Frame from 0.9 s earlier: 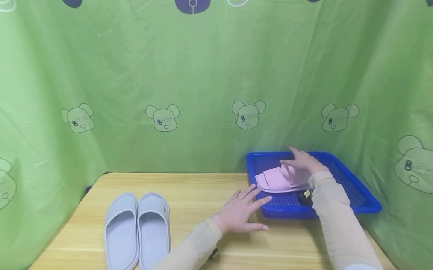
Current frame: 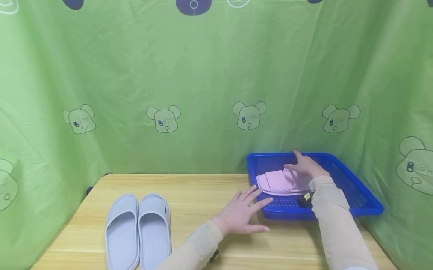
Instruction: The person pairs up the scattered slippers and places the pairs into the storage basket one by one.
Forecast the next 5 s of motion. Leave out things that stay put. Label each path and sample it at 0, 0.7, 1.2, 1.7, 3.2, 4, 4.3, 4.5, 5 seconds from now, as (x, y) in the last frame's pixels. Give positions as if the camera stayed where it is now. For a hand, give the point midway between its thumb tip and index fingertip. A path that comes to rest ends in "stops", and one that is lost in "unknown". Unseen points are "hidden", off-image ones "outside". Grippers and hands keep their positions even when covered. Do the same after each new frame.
left hand: (280, 212) (280, 212) (281, 211) (275, 211) (216, 193) (179, 186) (167, 184) (158, 184) (143, 186)
right hand: (298, 157) (303, 151) (305, 148) (298, 151) (271, 162) (244, 174) (235, 177) (229, 179) (211, 185)

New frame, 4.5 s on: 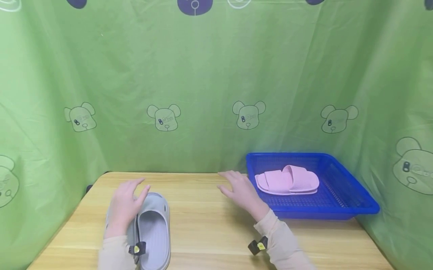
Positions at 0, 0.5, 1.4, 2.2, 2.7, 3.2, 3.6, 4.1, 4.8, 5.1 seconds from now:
gray slipper: (131, 232) (131, 232) (131, 232) (131, 232) (131, 232) (118, 231) (118, 231) (117, 232) (119, 224) (123, 224)
gray slipper: (154, 230) (154, 230) (154, 230) (154, 230) (154, 230) (153, 230) (153, 231) (153, 231) (159, 227) (163, 225)
left hand: (158, 182) (143, 184) (136, 191) (137, 196) (138, 198) (139, 200) (140, 201) (141, 200) (140, 195) (142, 194)
right hand: (229, 178) (211, 184) (179, 197) (166, 204) (162, 204) (160, 203) (159, 201) (159, 201) (165, 196) (168, 194)

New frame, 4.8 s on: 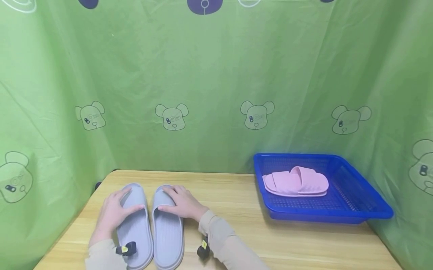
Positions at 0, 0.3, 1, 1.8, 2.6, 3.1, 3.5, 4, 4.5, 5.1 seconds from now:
gray slipper: (134, 224) (137, 223) (140, 220) (145, 214) (145, 210) (145, 207) (144, 205) (144, 201) (144, 198) (150, 197)
gray slipper: (168, 227) (172, 224) (180, 220) (190, 212) (198, 203) (201, 198) (203, 194) (204, 189) (202, 182) (202, 180)
left hand: (148, 194) (149, 193) (151, 191) (150, 187) (145, 185) (143, 184) (142, 184) (141, 181) (140, 181) (147, 180)
right hand: (172, 195) (175, 194) (186, 189) (200, 181) (211, 173) (216, 170) (220, 167) (225, 163) stops

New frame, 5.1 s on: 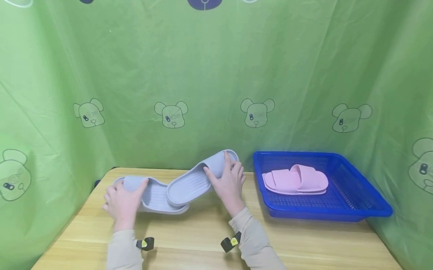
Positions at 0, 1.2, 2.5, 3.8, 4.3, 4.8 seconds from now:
gray slipper: (202, 178) (195, 178) (191, 181) (180, 185) (178, 185) (176, 186)
right hand: (226, 159) (221, 162) (215, 166) (206, 180) (203, 180) (202, 182)

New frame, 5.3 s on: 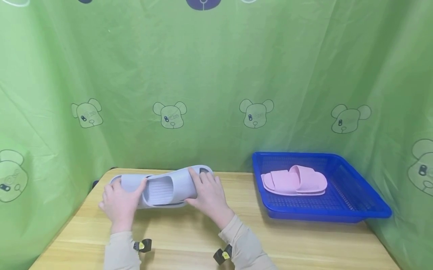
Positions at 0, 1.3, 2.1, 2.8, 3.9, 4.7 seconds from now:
gray slipper: (143, 192) (144, 191) (148, 188) (154, 188) (160, 184) (164, 182)
gray slipper: (173, 187) (174, 189) (173, 190) (176, 191) (181, 186) (184, 185)
left hand: (145, 177) (148, 176) (152, 176) (157, 177) (165, 177) (167, 176)

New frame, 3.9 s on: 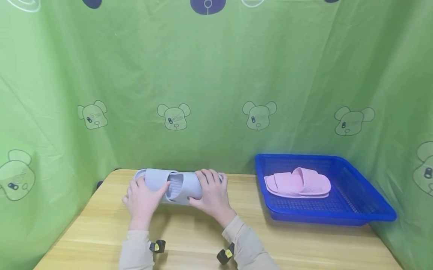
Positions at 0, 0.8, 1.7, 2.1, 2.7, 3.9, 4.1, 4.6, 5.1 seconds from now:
gray slipper: (164, 184) (168, 183) (178, 178) (183, 178) (191, 176) (207, 171) (209, 171) (214, 169) (221, 168)
gray slipper: (185, 187) (188, 186) (199, 180) (204, 179) (213, 177) (229, 173) (231, 173) (237, 171) (244, 170)
left hand: (168, 178) (171, 177) (177, 176) (182, 177) (188, 179) (197, 188) (200, 189) (206, 192) (210, 193)
right hand: (204, 184) (206, 182) (217, 176) (222, 175) (230, 174) unknown

